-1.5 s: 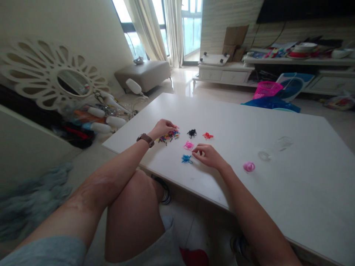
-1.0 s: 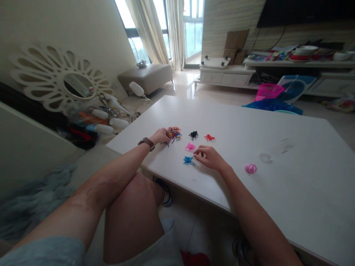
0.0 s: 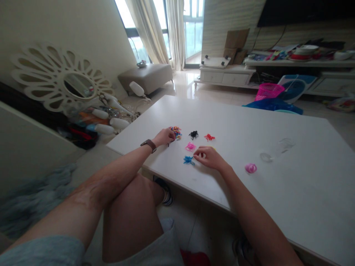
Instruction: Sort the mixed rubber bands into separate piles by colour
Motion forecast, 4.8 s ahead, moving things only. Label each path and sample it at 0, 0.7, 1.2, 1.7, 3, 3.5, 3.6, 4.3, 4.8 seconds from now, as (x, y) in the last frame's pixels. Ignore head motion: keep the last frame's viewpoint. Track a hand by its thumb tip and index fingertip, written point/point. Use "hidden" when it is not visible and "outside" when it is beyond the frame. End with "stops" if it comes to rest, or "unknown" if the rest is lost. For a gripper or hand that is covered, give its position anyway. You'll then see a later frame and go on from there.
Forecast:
left hand: (173, 140)/(175, 140) (174, 136)/(175, 137) (175, 141)/(176, 140) (174, 139)/(174, 140) (190, 145)/(190, 143) (194, 147)/(193, 142) (194, 147)/(192, 143) (191, 143)/(191, 142) (192, 143)/(192, 143)
right hand: (195, 156)/(194, 159) (195, 157)/(194, 159) (195, 157)/(194, 159) (195, 157)/(195, 159) (195, 153)/(191, 148) (194, 156)/(189, 147) (194, 157)/(189, 147) (196, 151)/(193, 144) (197, 150)/(193, 143)

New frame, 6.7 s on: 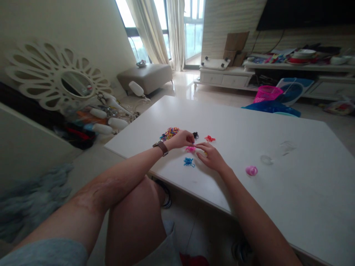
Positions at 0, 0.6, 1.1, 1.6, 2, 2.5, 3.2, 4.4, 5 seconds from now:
left hand: (195, 146)/(193, 145) (193, 139)/(192, 138) (194, 143)/(193, 141) (194, 144)/(193, 144) (185, 141)/(185, 141) (164, 141)/(165, 140) (167, 141)/(165, 140) (167, 141)/(164, 143) (166, 135)/(164, 136)
right hand: (197, 153)/(192, 147) (195, 155)/(191, 150) (195, 153)/(192, 145) (191, 162)/(189, 163) (192, 165)/(186, 159) (193, 162)/(188, 157) stops

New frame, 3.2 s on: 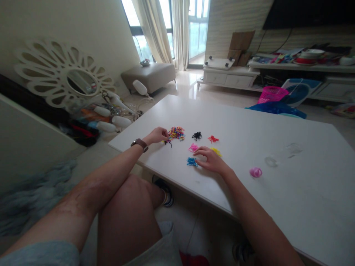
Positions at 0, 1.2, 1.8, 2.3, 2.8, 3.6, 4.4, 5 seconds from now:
left hand: (169, 140)/(168, 139) (169, 140)/(167, 142) (169, 134)/(167, 135) (169, 134)/(168, 135) (170, 136)/(168, 137) (170, 148)/(169, 147) (162, 142)/(161, 140) (160, 142)/(160, 142)

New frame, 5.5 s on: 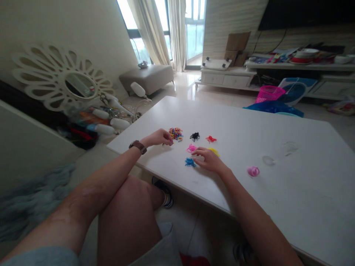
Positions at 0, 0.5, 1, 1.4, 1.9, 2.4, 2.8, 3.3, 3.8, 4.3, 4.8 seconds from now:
black rubber band: hidden hidden hidden hidden (191, 148) (195, 150) (199, 151) (201, 145) (201, 146) (199, 149) (197, 151)
left hand: (173, 145)/(172, 144) (193, 153)/(193, 151) (191, 147)/(191, 146) (192, 145)/(190, 145) (194, 149)/(191, 146) (199, 151)/(195, 149) (200, 151)/(197, 150) (190, 158)/(189, 157) (190, 163)/(193, 160) (195, 153)/(195, 150) (196, 151)/(196, 151)
right hand: (194, 159)/(191, 157) (196, 152)/(194, 151) (213, 145)/(212, 145) (216, 148)/(215, 150) (202, 150)/(201, 151) (198, 152)/(196, 151) (199, 150)/(198, 152) (204, 147)/(204, 148) (204, 147)/(203, 148) (202, 150)/(201, 152) (200, 152)/(198, 153)

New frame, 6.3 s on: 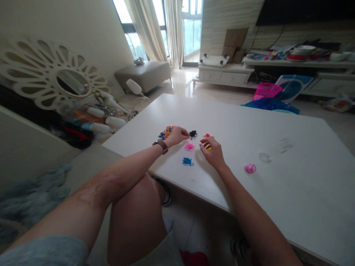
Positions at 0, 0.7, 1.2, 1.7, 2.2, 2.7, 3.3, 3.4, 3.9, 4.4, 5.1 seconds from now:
yellow rubber band: hidden hidden hidden hidden hidden hidden hidden hidden (195, 144) (197, 144) (211, 144)
left hand: (189, 137)/(189, 138) (175, 130)/(178, 128) (169, 139)/(169, 135) (164, 133)/(164, 131) (165, 131)/(165, 128) (168, 130)/(166, 129) (182, 136)/(180, 132) (185, 138)/(184, 133) (198, 147)/(198, 141) (198, 149)/(198, 143) (195, 146)/(194, 143)
right hand: (201, 144)/(200, 143) (201, 145)/(199, 146) (200, 147)/(198, 148) (200, 148)/(198, 149) (200, 148)/(198, 149) (199, 149)/(197, 150) (199, 149)/(197, 150) (198, 149)/(197, 149) (198, 146)/(197, 147) (200, 145)/(199, 146) (214, 145)/(211, 143)

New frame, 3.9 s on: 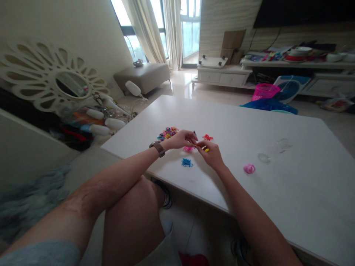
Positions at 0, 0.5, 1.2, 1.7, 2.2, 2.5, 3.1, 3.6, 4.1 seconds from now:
yellow rubber band: (195, 145) (196, 145) (210, 144) hidden hidden hidden hidden hidden hidden
black rubber band: hidden (196, 148) (192, 146) (193, 146) (195, 147) (197, 148) (190, 138) (187, 136) (187, 135)
left hand: (197, 148)/(197, 142) (198, 150)/(197, 144) (194, 147)/(193, 144) (193, 146)/(193, 144) (195, 147)/(196, 145) (196, 149)/(197, 146) (191, 141)/(190, 138) (187, 136)/(185, 134) (189, 133)/(189, 132)
right hand: (197, 147)/(196, 147) (199, 146)/(198, 147) (213, 146)/(211, 144) (214, 146)/(213, 146) (197, 150)/(197, 149) (198, 149)/(196, 151) (202, 147)/(200, 148) stops

